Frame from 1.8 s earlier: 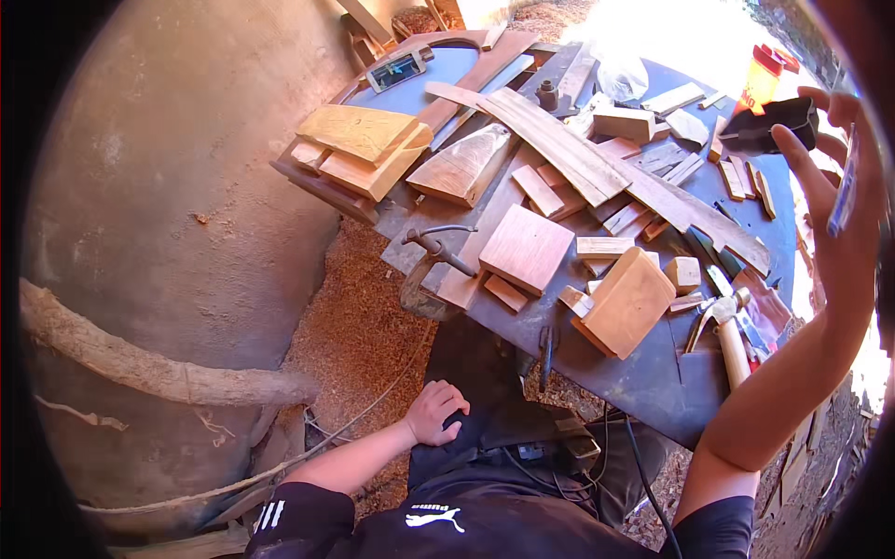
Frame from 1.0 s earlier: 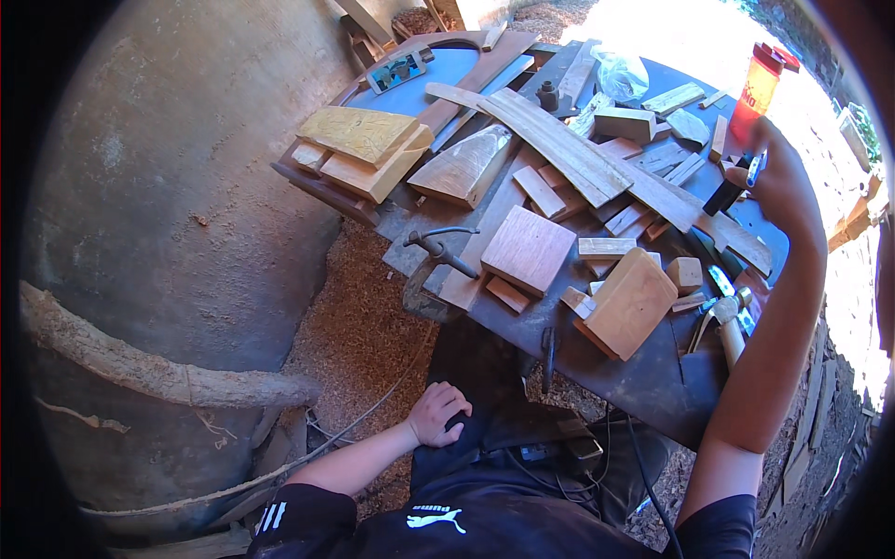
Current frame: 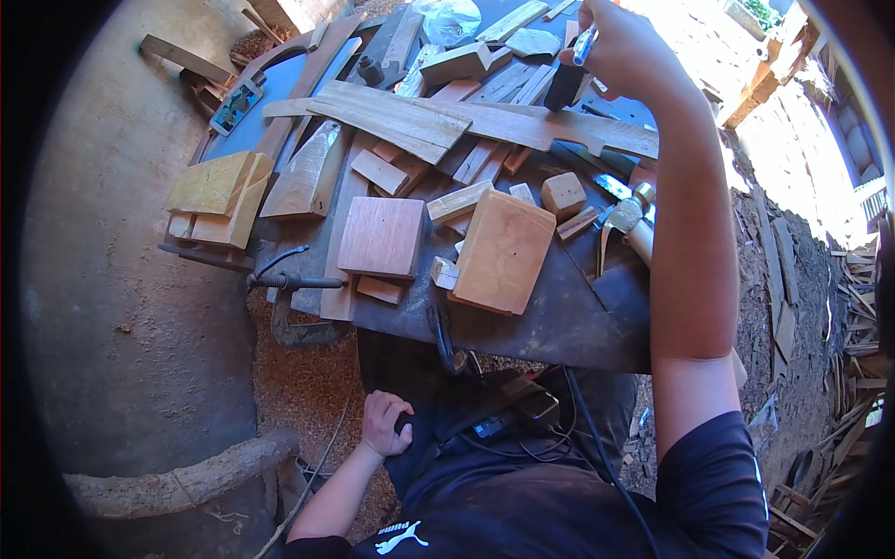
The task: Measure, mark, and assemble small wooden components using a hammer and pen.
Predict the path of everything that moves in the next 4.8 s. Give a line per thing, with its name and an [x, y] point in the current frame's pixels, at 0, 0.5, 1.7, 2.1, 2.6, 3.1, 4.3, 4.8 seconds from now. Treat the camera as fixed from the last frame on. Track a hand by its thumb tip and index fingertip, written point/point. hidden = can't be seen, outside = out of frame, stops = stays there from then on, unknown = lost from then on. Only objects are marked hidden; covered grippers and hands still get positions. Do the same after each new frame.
black plastic container: [565, 85] [563, 77] [579, 97] stops
blue ballpoint pen: [583, 46] [577, 45] [575, 242] [571, 276] [572, 268] [564, 240] [618, 204] [623, 185]
rounded wooden block with side peg: [503, 253] [503, 253] [503, 239] [497, 272] [495, 283] [516, 269] [485, 228] [462, 230]
left hand: [415, 426]/[408, 413] [415, 423]/[408, 410] [478, 316]/[459, 271] [495, 374]/[471, 321] [490, 360]/[471, 319] [540, 341]/[475, 254] [479, 273]/[440, 237] [450, 274]/[412, 242]
right hand: [599, 43]/[596, 32] [591, 39]/[582, 28] [515, 304]/[542, 222] [509, 351]/[550, 253] [522, 359]/[541, 252] [513, 312]/[523, 196] [546, 198]/[589, 178] [586, 167]/[615, 168]

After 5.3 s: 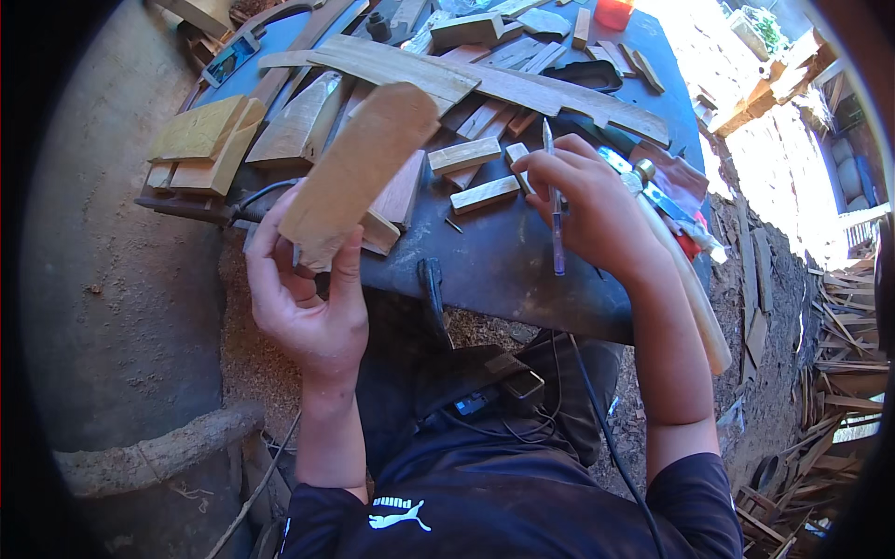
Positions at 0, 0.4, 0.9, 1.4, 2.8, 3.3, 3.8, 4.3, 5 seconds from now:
blue ballpoint pen: [554, 198] [541, 190] [504, 205] [495, 203] [542, 183] [608, 212] [575, 264] [555, 267] [566, 265]
rounded wooden block with side peg: [359, 170] [398, 181] [388, 177] [375, 171] [430, 180] [478, 200] [477, 187] [468, 183] [475, 188]
small wooden stick: [464, 155] [464, 155] [464, 155] [464, 155] [511, 216] [543, 215] [535, 233] stops
left hand: [354, 232]/[290, 197] [381, 232]/[323, 195] [389, 235]/[328, 200] [381, 226]/[321, 199] [421, 228]/[361, 197] [466, 249]/[458, 201] [438, 238]/[423, 185] [435, 239]/[414, 184] [429, 243]/[418, 193]
right hand: [546, 192]/[549, 182] [531, 195]/[523, 175] [499, 211]/[492, 194] [497, 207]/[482, 188] [531, 191]/[527, 171] [552, 222]/[585, 197] [539, 243]/[562, 209] [528, 237]/[537, 206] [535, 241]/[548, 215]

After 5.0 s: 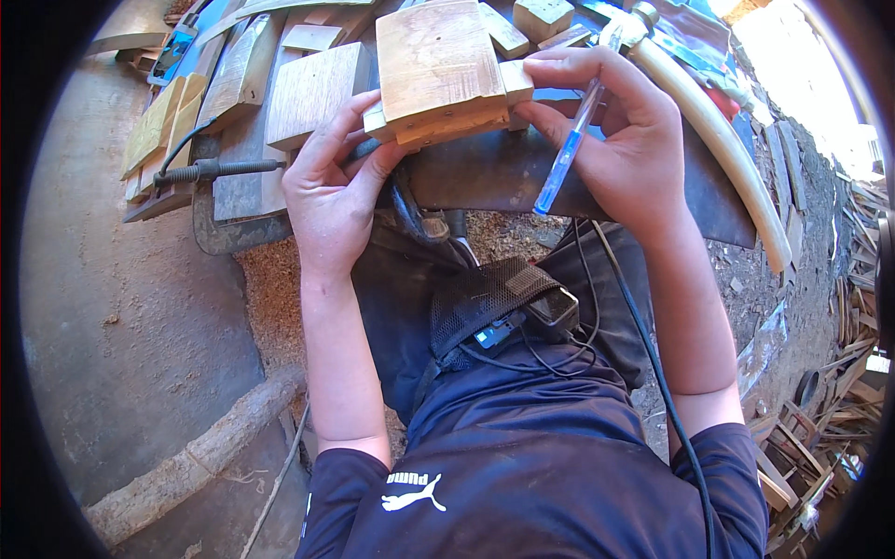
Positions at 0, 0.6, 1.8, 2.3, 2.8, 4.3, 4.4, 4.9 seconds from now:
blue ballpoint pen: [573, 136] outside [599, 161] [558, 176] [575, 170] [603, 166] stops
rounded wooden block with side peg: [439, 70] [357, 72] [426, 83] [434, 92] [459, 90] [487, 83] stops
small wooden stick: [515, 89] hidden outside stops
small wooden stick: [502, 29] [502, 29] [515, 119] [520, 128] [535, 124] [564, 119] stops
left hand: [398, 146]/[370, 93] [359, 155]/[318, 113] [386, 171]/[354, 116] [381, 167]/[346, 109] [400, 161]/[381, 103] [429, 152]/[415, 128] stops
right hand: [524, 110]/[533, 73] outside [538, 159]/[571, 121] [542, 161]/[552, 131] [548, 163]/[560, 134] [564, 148]/[567, 122] stops

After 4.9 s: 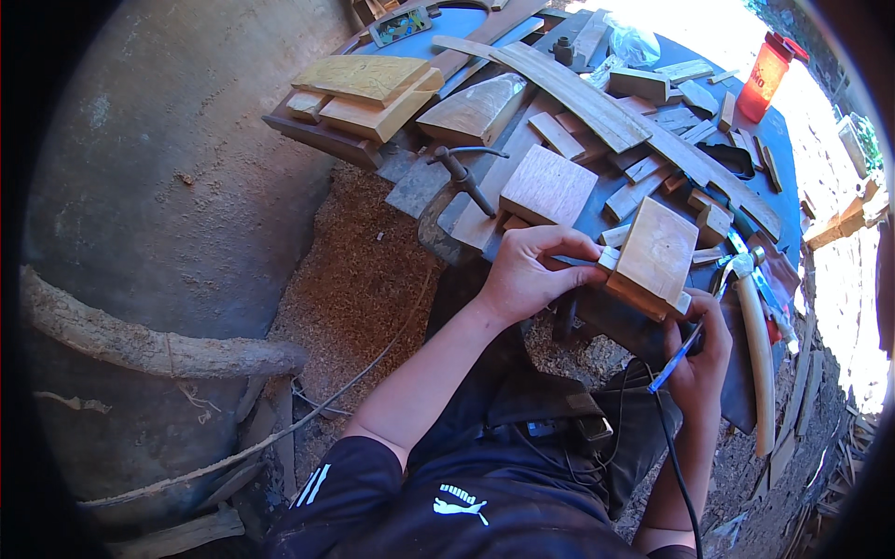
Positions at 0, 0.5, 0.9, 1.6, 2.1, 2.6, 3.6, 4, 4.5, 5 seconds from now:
blue ballpoint pen: [685, 342] [685, 345] [685, 344] [684, 344] [675, 343] [675, 346] [664, 335] [662, 337] [668, 340] [669, 339]
rounded wooden block with side peg: [654, 256] [654, 257] [654, 256] [652, 258] [644, 254] stops
small wooden stick: [682, 303] [682, 304] [682, 303] [681, 304] [670, 302] [668, 304] [656, 301] stops
left hand: [594, 276]/[597, 252] [595, 276]/[596, 251] [596, 276]/[598, 251] [594, 277]/[593, 258] [580, 274]/[582, 245] [579, 275]/[581, 248] [604, 320]/[582, 240] [623, 324]/[596, 247] [627, 322]/[605, 253] [634, 326]/[604, 253]
right hand: [669, 320]/[679, 304] [670, 320]/[680, 303] [669, 320]/[679, 304] [668, 322]/[679, 304] [660, 326]/[675, 312] [659, 323]/[677, 309] [652, 327]/[669, 316] stops

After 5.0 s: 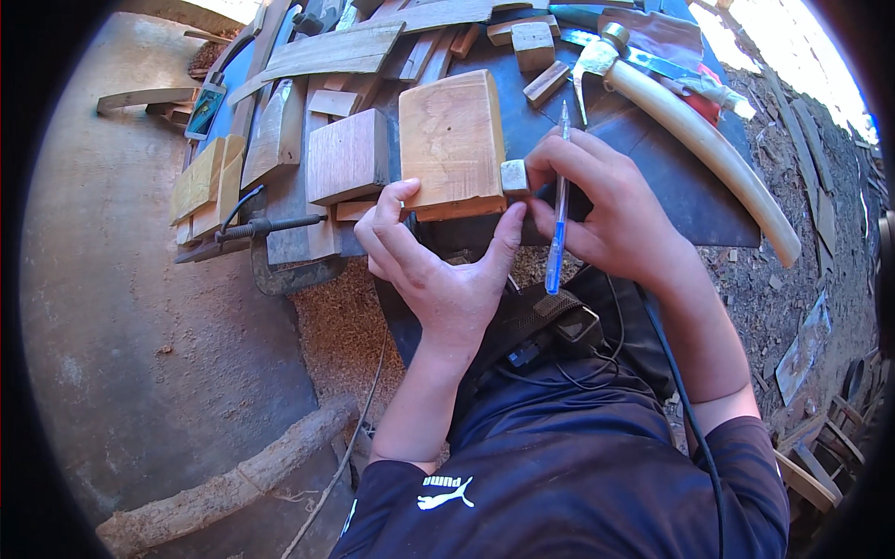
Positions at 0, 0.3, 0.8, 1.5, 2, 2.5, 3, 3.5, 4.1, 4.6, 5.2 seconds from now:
blue ballpoint pen: [561, 203] [564, 200] [567, 193] [636, 216] [742, 226] [698, 220] [706, 214] [701, 227] [700, 220] [705, 210] [713, 214]
rounded wooden block with side peg: [452, 145] [452, 144] [451, 143] [469, 129] stops
small wooden stick: [515, 176] [514, 176] [520, 167] [593, 187] [618, 193] [609, 190] [613, 188] [613, 190] [603, 189] [618, 184] [621, 183]
left hand: [518, 213]/[408, 179] [528, 207]/[404, 175] [496, 198]/[406, 168] [490, 197]/[429, 145] [590, 219]/[583, 175] [590, 217]/[585, 182] [593, 215]/[586, 181] [592, 217]/[586, 179] [588, 214]/[581, 185] [607, 206]/[596, 181] unknown
right hand: [538, 204]/[540, 180] [542, 203]/[543, 181] [549, 186]/[539, 161] [625, 206]/[603, 189] [695, 186]/[660, 142] [613, 195]/[633, 199] [617, 189]/[644, 197] [620, 193]/[645, 203] [623, 192]/[645, 200] [636, 172]/[661, 186] [639, 176]/[666, 188]

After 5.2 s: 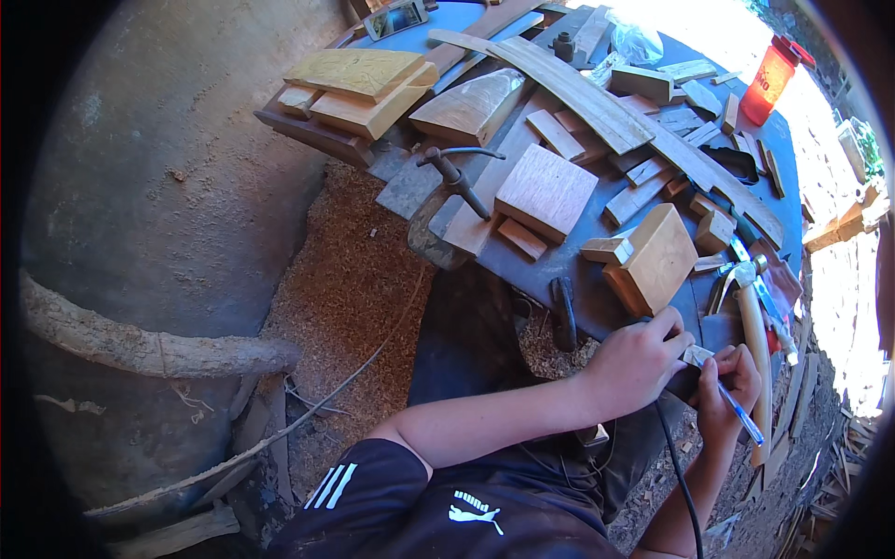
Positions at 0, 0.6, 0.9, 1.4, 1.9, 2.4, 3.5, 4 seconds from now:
blue ballpoint pen: [736, 408] [732, 406] [732, 408] [731, 412] [723, 415] [716, 419] [746, 202] [746, 202]
claw hammer with wooden handle: [752, 333] [752, 333] [752, 333] [752, 333] [752, 333] [752, 333] [751, 338] [788, 336]
right hand: [706, 358]/[717, 376] [705, 364]/[715, 379] [705, 365]/[715, 378] [702, 369]/[713, 381] [697, 369]/[710, 384] [688, 370]/[701, 391] [745, 301]/[759, 269] [782, 300]/[803, 261]

